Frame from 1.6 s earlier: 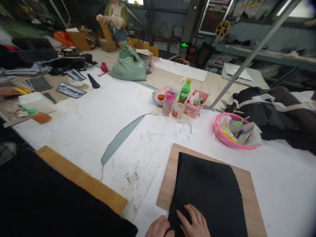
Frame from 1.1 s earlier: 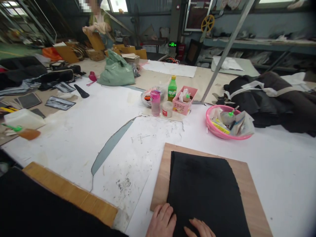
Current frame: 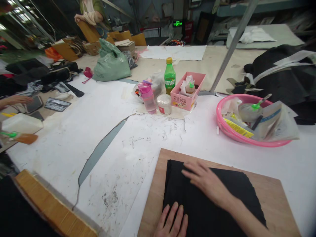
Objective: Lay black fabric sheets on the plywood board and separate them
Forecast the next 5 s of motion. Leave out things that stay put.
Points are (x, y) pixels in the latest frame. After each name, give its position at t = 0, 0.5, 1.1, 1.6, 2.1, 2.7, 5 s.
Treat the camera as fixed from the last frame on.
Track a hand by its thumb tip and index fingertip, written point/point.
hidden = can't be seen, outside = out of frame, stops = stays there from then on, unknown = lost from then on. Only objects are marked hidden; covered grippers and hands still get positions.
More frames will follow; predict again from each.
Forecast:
stack of black fabric sheets: (212, 203) (206, 198) (210, 204) (206, 209) (209, 215) (208, 215) (212, 222)
right hand: (194, 178)/(186, 169) (189, 164)/(184, 157) (200, 201)/(193, 191) (238, 230)/(228, 215) outside/(260, 220) (244, 227)/(235, 211) unknown

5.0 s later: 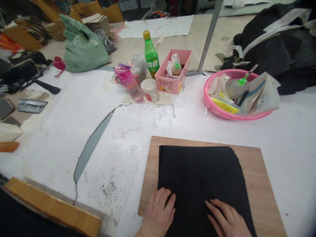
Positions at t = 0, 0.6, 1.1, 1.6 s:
left hand: (171, 206)/(176, 197) (172, 205)/(176, 196) (171, 203)/(176, 196) (210, 193)/(214, 187)

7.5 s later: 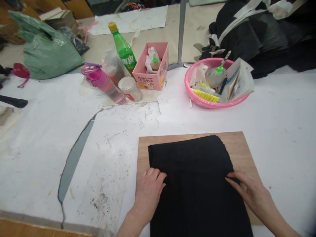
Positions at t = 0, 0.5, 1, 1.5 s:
left hand: (163, 182)/(165, 178) (190, 184)/(195, 175) (213, 184)/(209, 181) (162, 186)/(162, 189)
right hand: (228, 182)/(228, 177) (230, 183)/(229, 179) (233, 187)/(232, 180) (229, 183)/(230, 176)

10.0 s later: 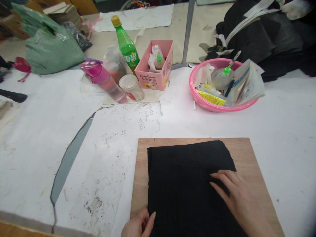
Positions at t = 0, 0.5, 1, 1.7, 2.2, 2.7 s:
right hand: (214, 184)/(213, 177) (198, 179)/(198, 176) (199, 180)/(200, 182) (201, 184)/(201, 187) (200, 183)/(200, 184) (207, 181)/(207, 176)

